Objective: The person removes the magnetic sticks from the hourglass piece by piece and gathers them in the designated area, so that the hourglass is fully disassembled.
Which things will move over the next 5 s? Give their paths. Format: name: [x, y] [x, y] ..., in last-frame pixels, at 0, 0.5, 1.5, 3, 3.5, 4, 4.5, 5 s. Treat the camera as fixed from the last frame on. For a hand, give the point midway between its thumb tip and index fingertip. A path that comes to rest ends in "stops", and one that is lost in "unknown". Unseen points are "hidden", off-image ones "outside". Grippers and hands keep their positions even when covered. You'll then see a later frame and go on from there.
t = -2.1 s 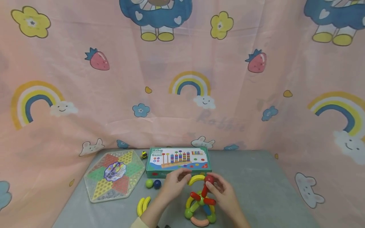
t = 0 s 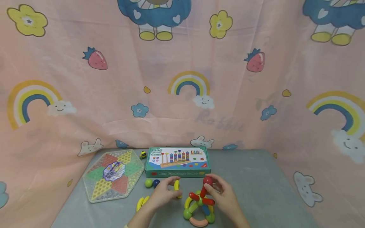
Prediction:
yellow curved magnetic stick: [177, 187] [168, 188] [150, 204] stops
short red magnetic stick: [209, 202] [209, 202] [209, 202] hidden hidden [213, 197] stops
left hand: [187, 184] [177, 187] [161, 206] [199, 212] [201, 216] [202, 218] [195, 184] [211, 176]
right hand: [209, 178] [210, 178] [209, 178] [207, 179] [208, 180] [205, 185] stops

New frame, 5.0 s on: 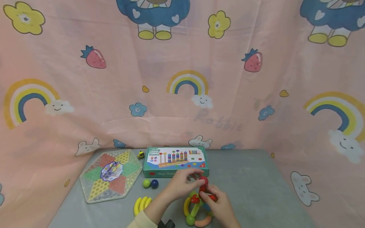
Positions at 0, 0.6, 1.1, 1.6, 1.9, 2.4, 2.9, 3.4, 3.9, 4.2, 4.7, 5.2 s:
red magnetic ball: [204, 182] [202, 181] [183, 178] [165, 179] [163, 182] [162, 184] stops
short red magnetic stick: [213, 198] [213, 198] [213, 198] [213, 198] [213, 198] [213, 198] [210, 197] [210, 197] [210, 196] [214, 195] [226, 201] [229, 205]
short red magnetic stick: [195, 199] [195, 199] [195, 199] [195, 199] [195, 199] [195, 199] [195, 199] [195, 199] [195, 199] [194, 199] [189, 193] [189, 194]
short light green magnetic stick: [195, 210] [195, 210] [195, 210] [195, 210] [195, 210] [195, 210] [195, 210] [195, 210] [195, 210] [193, 209] [188, 205] [188, 205]
left hand: [209, 176] [208, 178] [190, 175] [172, 179] [170, 181] [169, 183] [188, 195] [201, 212] [200, 214] [199, 214] [191, 205] [191, 206]
right hand: [204, 186] [205, 187] [205, 187] [204, 187] [204, 187] [204, 186] [206, 190] [206, 193] [207, 193] [212, 192] [228, 201] [232, 208]

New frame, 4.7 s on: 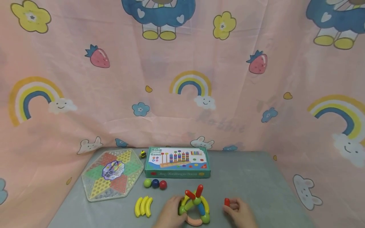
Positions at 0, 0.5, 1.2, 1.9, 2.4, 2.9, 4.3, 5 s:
short red magnetic stick: [227, 203] [230, 207] [229, 209] stops
short red magnetic stick: [199, 191] [199, 191] [199, 191] [199, 191] [200, 190] [201, 190] [225, 199] [233, 208]
right hand: [229, 203] [233, 210] [232, 210] [222, 192] [204, 186] [202, 188] [227, 193] [235, 206]

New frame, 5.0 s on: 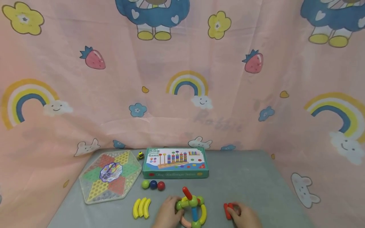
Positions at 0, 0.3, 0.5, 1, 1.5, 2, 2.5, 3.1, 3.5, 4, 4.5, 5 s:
short red magnetic stick: [187, 193] [187, 193] [187, 193] [188, 194] [191, 197] [191, 193] [193, 192] [213, 192] [230, 194] [236, 204] [236, 210] [236, 210]
short red magnetic stick: [198, 201] [199, 202] [199, 202] [199, 206] [200, 213] stops
short light green magnetic stick: [185, 204] [185, 204] [185, 204] [185, 204] [186, 205] [187, 204] [187, 203] [191, 201] stops
left hand: [189, 205] [189, 205] [189, 205] [188, 206] [188, 202] [193, 208] [193, 209] [192, 209] [192, 213] [191, 213] [192, 207] [205, 203]
right hand: [233, 206] [233, 207] [234, 206] [223, 196] [201, 188] [194, 192] [196, 190] [216, 189] [232, 191] [238, 203] [237, 201] [210, 206]

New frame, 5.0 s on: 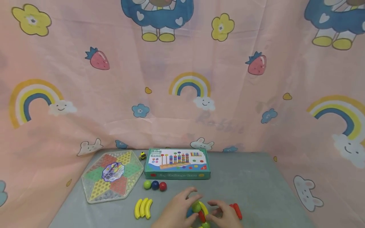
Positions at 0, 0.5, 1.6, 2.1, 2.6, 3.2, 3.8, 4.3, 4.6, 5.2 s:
green magnetic ball: [196, 207] [196, 208] [190, 196] [181, 186] [172, 184] stops
left hand: [207, 204] [206, 210] [199, 195] [189, 184] [180, 183] [180, 182] [190, 204] [194, 217] stops
right hand: [211, 207] [207, 216] [209, 217] [208, 217] [207, 218] [207, 218] [207, 213] stops

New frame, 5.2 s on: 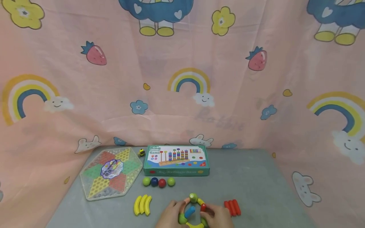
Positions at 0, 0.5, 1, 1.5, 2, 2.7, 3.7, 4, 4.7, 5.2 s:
short red magnetic stick: [204, 208] [216, 200] [240, 199] [240, 203] [240, 205] stops
short light green magnetic stick: [193, 197] [195, 197] [199, 198] [199, 198] [201, 198] [204, 199] [205, 198] [205, 199] [230, 193] [242, 199]
left hand: [194, 213] [192, 208] [187, 202] [188, 205] [188, 203] [195, 206] [194, 209] [194, 209] [191, 206] [190, 208]
right hand: [205, 209] [218, 200] [242, 198] [243, 203] [238, 198] [212, 199] [209, 200] [209, 199] [234, 192] [246, 199]

